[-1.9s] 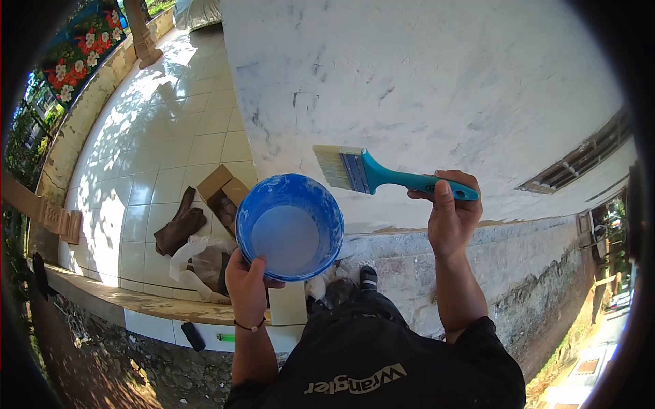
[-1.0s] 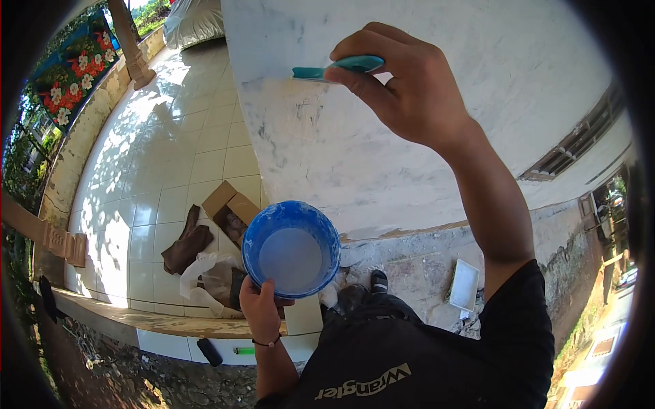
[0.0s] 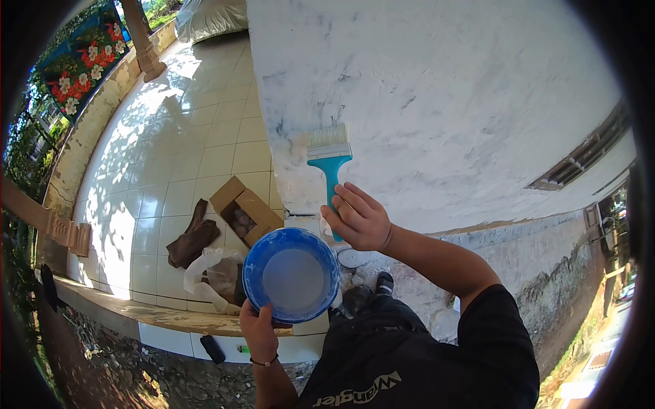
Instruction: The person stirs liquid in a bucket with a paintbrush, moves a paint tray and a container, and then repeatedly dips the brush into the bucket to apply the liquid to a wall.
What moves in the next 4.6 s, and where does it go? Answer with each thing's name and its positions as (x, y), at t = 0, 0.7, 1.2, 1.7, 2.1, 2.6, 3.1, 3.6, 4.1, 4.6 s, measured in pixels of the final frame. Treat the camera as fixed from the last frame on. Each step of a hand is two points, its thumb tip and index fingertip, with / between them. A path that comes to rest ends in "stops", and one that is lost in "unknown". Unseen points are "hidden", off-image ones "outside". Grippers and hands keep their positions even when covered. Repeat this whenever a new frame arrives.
blue plastic bucket: (291, 275) (291, 270) (291, 278) (302, 270) (301, 273) (302, 273) (309, 268) (308, 271) (318, 265) (312, 265)
teal-handled paintbrush: (331, 169) (355, 54) (326, 173) (341, 58) (326, 156) (341, 100) (373, 20) (341, 121) outside (342, 158)
left hand: (266, 304)/(267, 295) (268, 298)/(268, 289) (269, 306)/(269, 298) (278, 297)/(279, 287) (274, 300)/(275, 290) (276, 300)/(277, 288) (280, 293)/(283, 285) (279, 297)/(283, 289) (286, 290)/(289, 281) (283, 289)/(286, 281)
right hand: (332, 214)/(328, 209) (362, 65)/(366, 48) (328, 218)/(320, 215) (342, 55)/(343, 46) (325, 204)/(317, 198) (342, 92)/(343, 89) (368, 83)/(367, 68) (356, 143)/(351, 134) outside (341, 198)/(334, 191)

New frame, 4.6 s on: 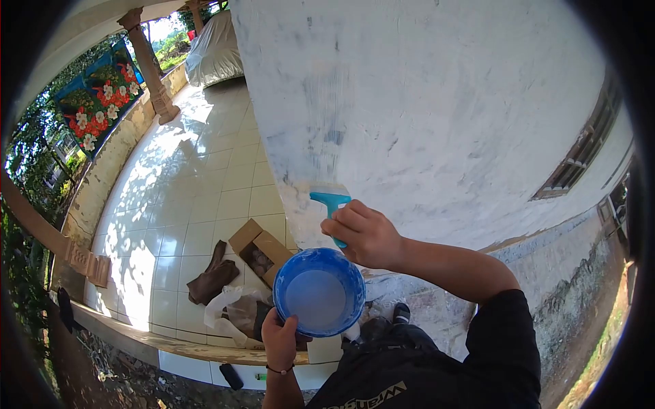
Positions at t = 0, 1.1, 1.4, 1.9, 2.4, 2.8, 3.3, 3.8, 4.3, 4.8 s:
blue plastic bucket: (318, 292) (333, 289) (341, 286) (357, 283) (362, 277) (366, 272) (380, 267) (383, 264) (379, 261) (353, 250)
teal-handled paintbrush: (332, 203) (339, 186) (406, 227) (367, 274) (368, 274) (375, 269) (392, 263) (400, 255) (392, 260) (382, 242)
left hand: (294, 313)/(296, 307) (307, 309)/(309, 302) (313, 307)/(314, 300) (331, 304)/(330, 295) (334, 300)/(333, 292) (339, 294)/(337, 284) (350, 290)/(349, 280) (353, 285)/(351, 274) (349, 285)/(348, 272) (322, 273)/(324, 264)
right hand: (334, 235)/(327, 230) (348, 235)/(341, 226) (436, 225)/(437, 218) (373, 277)/(371, 268) (376, 280)/(374, 269) (384, 274)/(382, 265) (398, 268)/(398, 258) (408, 258)/(410, 249) (398, 267)/(399, 258) (400, 262)/(400, 246)

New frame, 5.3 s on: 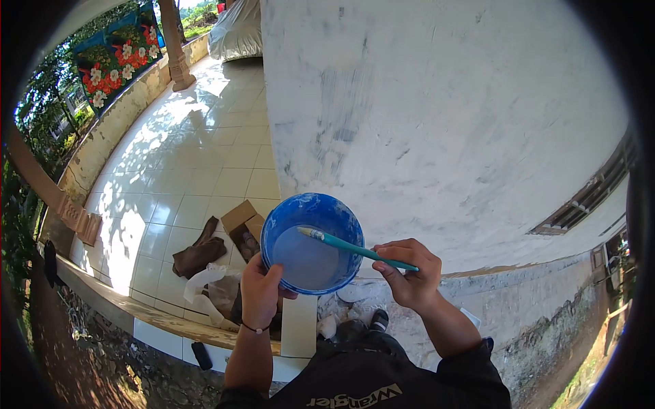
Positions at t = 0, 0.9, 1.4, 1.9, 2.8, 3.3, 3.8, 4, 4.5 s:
blue plastic bucket: (311, 244) (309, 220) (286, 258) (276, 275) (295, 277) (286, 290) (305, 285) (310, 284) (300, 292)
teal-handled paintbrush: (348, 246) (370, 28) (340, 166) (337, 211) (348, 112) (333, 206) outside (428, 20) (365, 201)
left hand: (280, 264)/(283, 254) (276, 238)/(284, 235) (260, 280)/(266, 274) (252, 298)/(257, 291) (266, 298)/(272, 291) (261, 311)/(264, 303) (277, 305)/(281, 296) (280, 303)/(285, 294) (273, 311)/(276, 303)
right hand: (374, 264)/(381, 251) (392, 3)/outside (335, 215)/(333, 207) (337, 248)/(333, 243) (349, 178)/(338, 171) (333, 233)/(327, 225) outside (425, 57)/(432, 35) (360, 244)/(354, 240)

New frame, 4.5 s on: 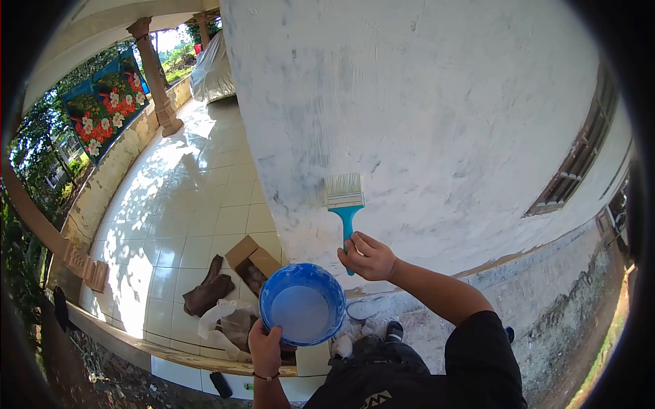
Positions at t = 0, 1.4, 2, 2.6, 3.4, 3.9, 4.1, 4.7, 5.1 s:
blue plastic bucket: (302, 305) (312, 284) (310, 290) (319, 286) (314, 296) (319, 286) (319, 287) (312, 300) (310, 297)
teal-handled paintbrush: (347, 215) (349, 190) (347, 217) (386, 111) (344, 235) (361, 140) (366, 151) (341, 233) (324, 146)
left hand: (279, 325)/(281, 318) (287, 303)/(291, 297) (287, 310)/(290, 304) (295, 305)/(300, 298) (292, 314)/(295, 308) (294, 305)/(298, 298) (295, 305)/(298, 298) (288, 318)/(291, 311) (286, 316)/(289, 310)
right hand: (349, 254)/(342, 250) (346, 227)/(342, 225) (353, 226)/(353, 220) (390, 147)/(389, 138) (353, 263)/(347, 259) (363, 140)/(363, 135) (371, 192)/(365, 190) (347, 264)/(339, 259) (321, 140)/(321, 132)

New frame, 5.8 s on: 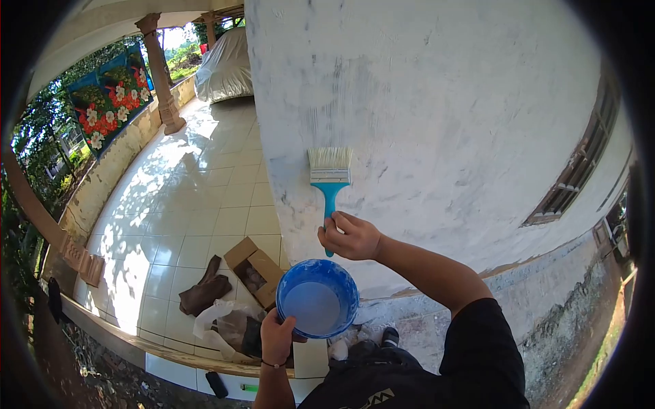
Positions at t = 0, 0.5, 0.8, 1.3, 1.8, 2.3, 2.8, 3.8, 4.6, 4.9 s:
blue plastic bucket: (317, 299) (317, 301) (323, 296) (327, 298) (333, 301) (356, 303) (365, 299) (348, 284) (351, 276) (351, 275)
teal-handled paintbrush: (330, 191) (328, 208) (343, 77) (324, 170) (376, 246) (359, 312) (368, 308) (416, 205) (452, 172) (397, 248)
left hand: (293, 316)/(296, 310) (293, 319)/(296, 314) (297, 314)/(300, 309) (301, 315)/(304, 310) (307, 318)/(308, 311) (325, 319)/(324, 313) (335, 316)/(334, 310) (320, 301)/(322, 292) (322, 294)/(324, 284) (322, 292)/(324, 283)
right hand: (330, 233)/(326, 229) (329, 213)/(328, 207) (343, 55)/(347, 51) (327, 214)/(319, 211) (391, 252)/(395, 243) (370, 322)/(365, 313) (376, 318)/(372, 309) (473, 198)/(464, 191) (513, 173)/(499, 163) (437, 233)/(433, 229)

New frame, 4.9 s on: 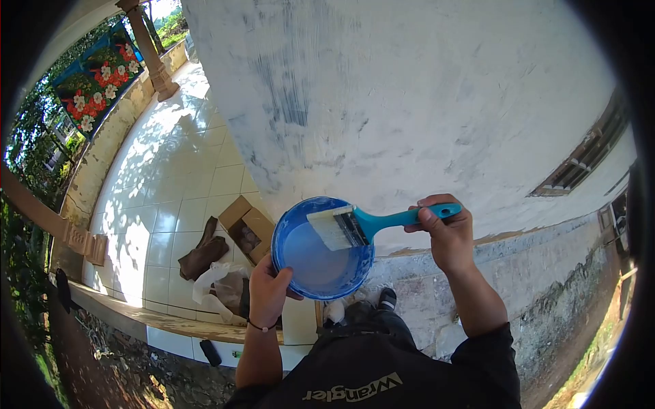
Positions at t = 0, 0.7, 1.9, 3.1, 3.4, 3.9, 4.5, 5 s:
blue plastic bucket: (323, 248) (317, 255) (301, 254) (303, 264) (291, 272) (284, 295) stops
teal-handled paintbrush: (372, 223) (366, 241) hidden hidden (265, 38) (296, 188) (241, 16) (188, 61)
left hand: (289, 268)/(293, 257) (287, 274)/(292, 265) (271, 277)/(276, 267) (275, 286)/(278, 280) (265, 296)/(268, 288) (262, 319)/(264, 309) (265, 315)/(267, 309) (264, 313)/(267, 306)
right hand: (424, 208)/(420, 201) (407, 231)/(404, 231) unknown

